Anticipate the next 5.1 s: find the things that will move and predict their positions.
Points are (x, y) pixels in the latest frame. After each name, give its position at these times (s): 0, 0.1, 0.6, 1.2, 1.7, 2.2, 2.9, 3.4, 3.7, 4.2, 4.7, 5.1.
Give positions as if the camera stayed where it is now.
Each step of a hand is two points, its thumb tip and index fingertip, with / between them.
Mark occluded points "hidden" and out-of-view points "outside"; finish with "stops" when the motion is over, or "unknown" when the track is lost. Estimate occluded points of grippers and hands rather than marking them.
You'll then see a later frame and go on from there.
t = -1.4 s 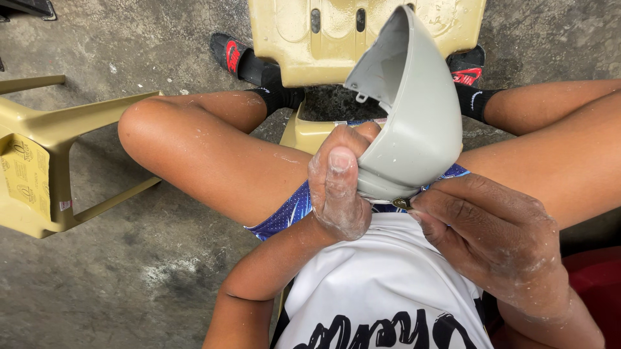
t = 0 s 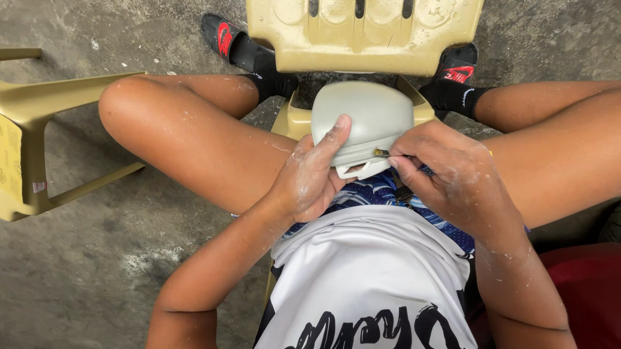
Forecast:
gray plastic mirror cover: (362, 124) (361, 120) (370, 89) (374, 94) (369, 91) (367, 91) (367, 91) (380, 97) (384, 94) (388, 103) (403, 89) (337, 53)
yellow-handled tool wrapped in black sandpaper: (390, 155) (394, 158) (427, 168) (417, 174) (420, 163) (426, 152) (421, 160) (415, 168) (436, 175) (450, 169) (462, 174) (435, 133)
left hand: (341, 119)/(371, 123) (345, 127)/(373, 125) (388, 171)/(408, 164) (399, 158)/(419, 157) (396, 154)/(415, 156) (391, 152)/(413, 149) (398, 149)/(417, 149) (401, 139)/(426, 151) (409, 143)/(430, 160) (409, 146)/(436, 165) (406, 153)/(420, 126) (389, 153)/(408, 75)
right hand: (391, 160)/(397, 153) (399, 162)/(402, 154) (427, 168)/(436, 164) (421, 174)/(426, 173) (423, 168)/(430, 167) (429, 156)/(434, 162) (420, 162)/(430, 165) (423, 167)/(433, 161) (409, 179)/(413, 171) (451, 171)/(465, 168) (471, 167)/(484, 163) (446, 127)/(449, 119)

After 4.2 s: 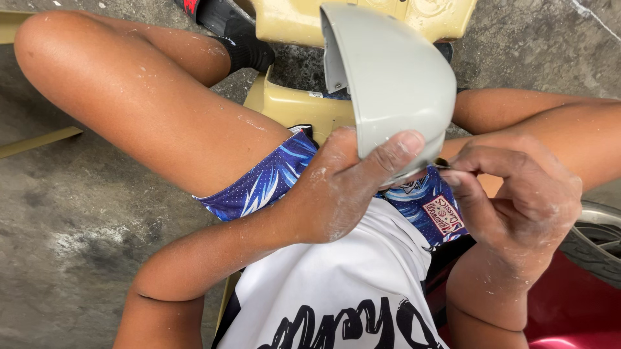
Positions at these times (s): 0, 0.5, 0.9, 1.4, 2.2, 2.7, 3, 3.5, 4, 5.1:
gray plastic mirror cover: (393, 87) (410, 73) (351, 16) (299, 8) (231, 26) (129, 46) (170, 43) (135, 77) (98, 113) (105, 141)
yellow-handled tool wrapped in black sandpaper: (441, 165) (456, 171) (434, 125) (414, 175) (398, 195) (392, 193) (397, 189) (406, 207) (406, 239) (399, 241)
left hand: (414, 137)/(432, 160) (407, 145)/(420, 116) (397, 143)/(420, 58) (436, 207)/(380, 9) (382, 219)/(236, 40) (363, 215)/(306, 98) (384, 221)/(331, 103) (389, 226)/(421, 153) (214, 169)/(323, 164) (326, 308)/(364, 252)
right hand: (442, 167)/(457, 165) (467, 165)/(477, 162) (447, 120)/(449, 112) (404, 179)/(439, 179) (386, 223)/(411, 214) (392, 208)/(418, 198) (400, 205)/(422, 195) (401, 212)/(422, 205) (405, 235)/(423, 231) (397, 242)/(420, 241)

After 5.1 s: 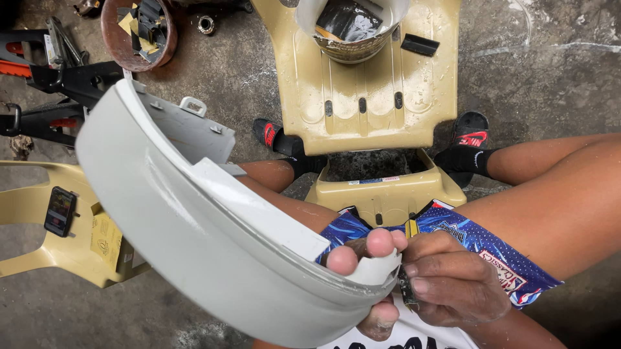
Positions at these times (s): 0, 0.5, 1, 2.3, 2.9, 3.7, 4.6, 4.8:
gray plastic mirror cover: (228, 223) (219, 223) (210, 227) (230, 192) (267, 192) (265, 194) (265, 202) (300, 171)
yellow-handled tool wrapped in black sandpaper: (406, 283) (404, 284) (400, 276) (386, 245) (380, 241) (382, 238) (411, 190) (430, 192)
left hand: (330, 312)/(325, 260) (274, 297)/(311, 258) (289, 299)/(314, 238) (347, 265)/(319, 185) (350, 250)/(298, 192) (374, 249)/(319, 185) (381, 247)/(329, 187) (374, 239)/(351, 165)
right hand: (407, 285)/(420, 280) (409, 289)/(418, 276) (405, 282)/(410, 271) (393, 254)/(401, 247) (389, 251)/(397, 240) (391, 242)/(394, 232) (428, 206)/(445, 190) (450, 203)/(461, 195)

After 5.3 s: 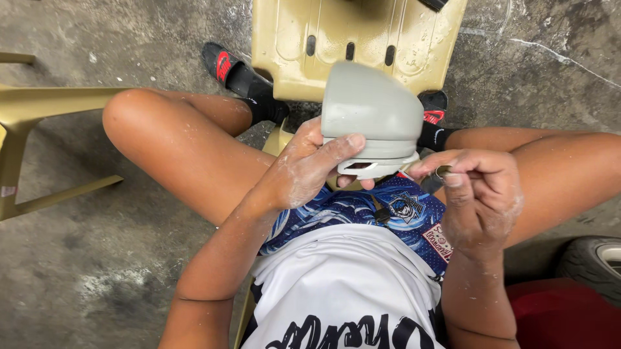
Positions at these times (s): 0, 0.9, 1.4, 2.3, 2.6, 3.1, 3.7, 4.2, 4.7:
gray plastic mirror cover: (372, 118) (338, 96) (369, 106) (357, 96) (358, 126) (348, 119) (329, 106) (332, 94) (326, 92)
yellow-handled tool wrapped in black sandpaper: (443, 172) (417, 155) (372, 171) (377, 171) (377, 180) (357, 185) (354, 177) (350, 186) (349, 179)
left hand: (359, 137)/(380, 136) (338, 141)/(352, 116) (367, 181)/(370, 159) (368, 177)/(369, 157) (326, 152)/(336, 115) (303, 163)/(340, 131) (323, 170)/(342, 142) (320, 164)/(340, 134) (322, 160)/(342, 148)
right hand: (450, 171)/(454, 160) (423, 163)/(425, 155) (372, 182)/(388, 170) (375, 173)/(385, 161) (382, 168)/(389, 163) (359, 185)/(370, 176) (355, 174)/(363, 168) (355, 171)/(363, 166) (353, 172)/(356, 165)

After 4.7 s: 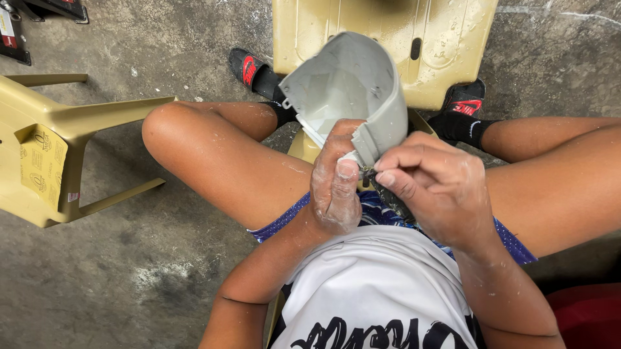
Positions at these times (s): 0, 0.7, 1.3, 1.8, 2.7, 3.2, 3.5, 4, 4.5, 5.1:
gray plastic mirror cover: (349, 95) (395, 113) (402, 120) (410, 119) (402, 113) (402, 111) (404, 113) (401, 120) (396, 126) (395, 119)
yellow-handled tool wrapped in black sandpaper: (376, 182) (460, 131) (453, 130) (457, 129) (449, 131) (450, 130) (447, 135) (446, 134) (445, 133) (411, 176)
left hand: (347, 165)/(368, 151) (349, 108)/(383, 108) (357, 88)/(375, 74) (363, 127)/(360, 110) (357, 115)/(350, 110) (357, 111)/(351, 105) (355, 114)/(350, 111) (351, 112)/(346, 105) (349, 111)/(365, 100) (388, 166)/(399, 134)
right hand: (381, 175)/(384, 168) (481, 110)/(469, 109) (457, 120)/(458, 116) (463, 121)/(466, 122) (453, 125)/(456, 125) (455, 123)/(457, 123) (452, 130)/(458, 129) (447, 130)/(453, 129) (450, 123)/(452, 126) (419, 170)/(426, 167)

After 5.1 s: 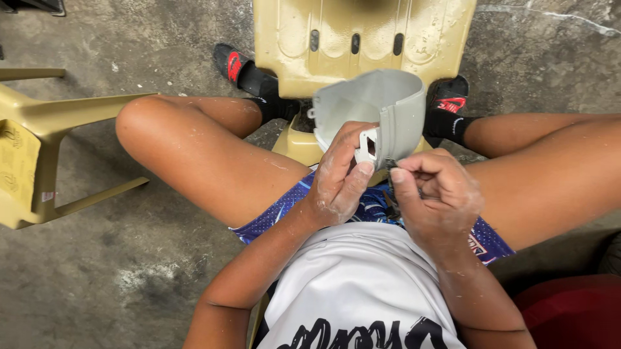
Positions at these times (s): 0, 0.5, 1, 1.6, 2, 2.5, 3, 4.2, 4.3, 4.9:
gray plastic mirror cover: (374, 114) (371, 111) (364, 115) (361, 117) (350, 112) (384, 115) (375, 120) outside outside outside
yellow-handled tool wrapped in black sandpaper: (392, 173) (392, 170) (389, 169) (389, 163) (385, 161) (380, 187) (372, 184) outside outside outside
left hand: (368, 163)/(378, 130) (378, 163)/(389, 125) (377, 161)/(386, 125) (381, 158)/(389, 120) (373, 161)/(385, 129) (347, 156)/(357, 124) (331, 126)/(358, 110) outside outside outside
right hand: (400, 167)/(406, 163) (400, 166)/(406, 164) (397, 160)/(401, 156) (396, 143)/(400, 142) (392, 143)/(394, 141) (386, 174)/(392, 169) (375, 172)/(381, 164) outside outside outside

